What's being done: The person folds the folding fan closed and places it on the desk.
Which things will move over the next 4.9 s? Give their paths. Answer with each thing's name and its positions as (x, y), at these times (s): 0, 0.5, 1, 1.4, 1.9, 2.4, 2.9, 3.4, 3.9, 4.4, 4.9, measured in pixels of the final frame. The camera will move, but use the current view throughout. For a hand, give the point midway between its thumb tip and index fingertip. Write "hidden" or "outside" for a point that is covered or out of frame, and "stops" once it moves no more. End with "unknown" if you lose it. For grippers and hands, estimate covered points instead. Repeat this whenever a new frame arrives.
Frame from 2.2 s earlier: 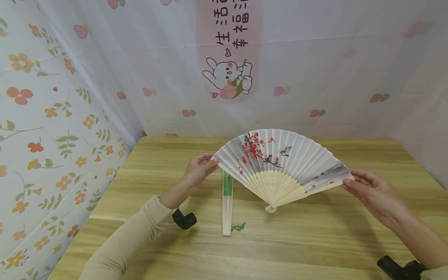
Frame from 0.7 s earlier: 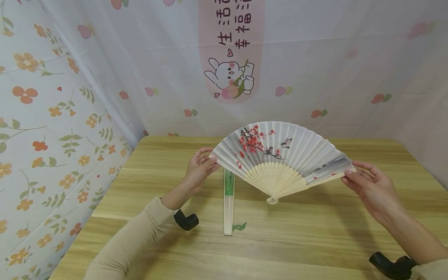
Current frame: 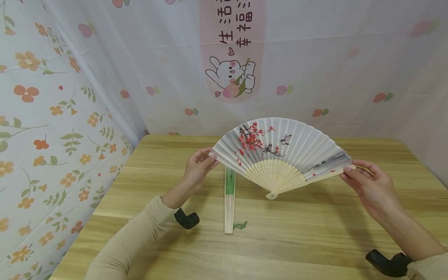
white folding fan with red blossoms: (277, 158) (275, 158) (276, 162) (276, 165) (277, 169) (276, 174) (277, 176) (279, 180) stops
left hand: (217, 153) (219, 151) (221, 153) (223, 153) (227, 155) (231, 156) (233, 156) (238, 158) (241, 156) (245, 154) (248, 154)
right hand: (356, 167) (350, 165) (347, 165) unknown

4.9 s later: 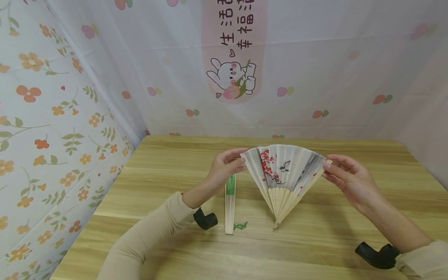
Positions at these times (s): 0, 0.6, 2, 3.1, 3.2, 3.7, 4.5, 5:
white folding fan with red blossoms: (280, 183) (278, 186) (277, 194) (274, 195) (274, 195) (274, 196) (273, 197) (272, 199)
left hand: (248, 155) (250, 156) (262, 160) (265, 159) (265, 159) (265, 159) (268, 162) (270, 164)
right hand: (331, 162) (321, 162) (307, 166) (300, 166) (300, 166) (300, 165) (295, 165) (293, 166)

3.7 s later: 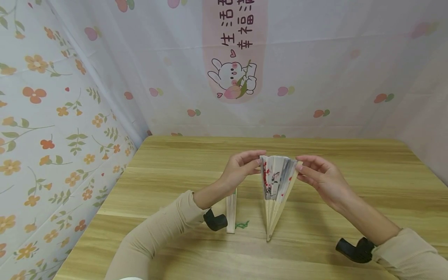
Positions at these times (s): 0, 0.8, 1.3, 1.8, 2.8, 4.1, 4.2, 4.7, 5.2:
left hand: (266, 157) (269, 161) (271, 163) stops
right hand: (300, 164) (295, 164) (293, 164) (292, 165) (291, 163) (286, 164) stops

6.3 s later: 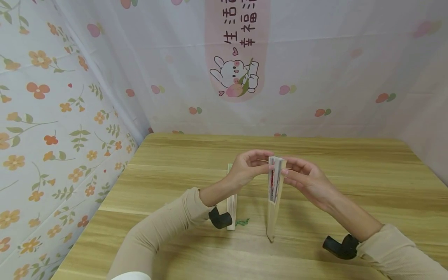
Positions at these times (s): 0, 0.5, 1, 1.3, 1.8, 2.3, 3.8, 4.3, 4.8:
right hand: (284, 167) (285, 165) (284, 160) (282, 158) (279, 159) (277, 162) (278, 167) stops

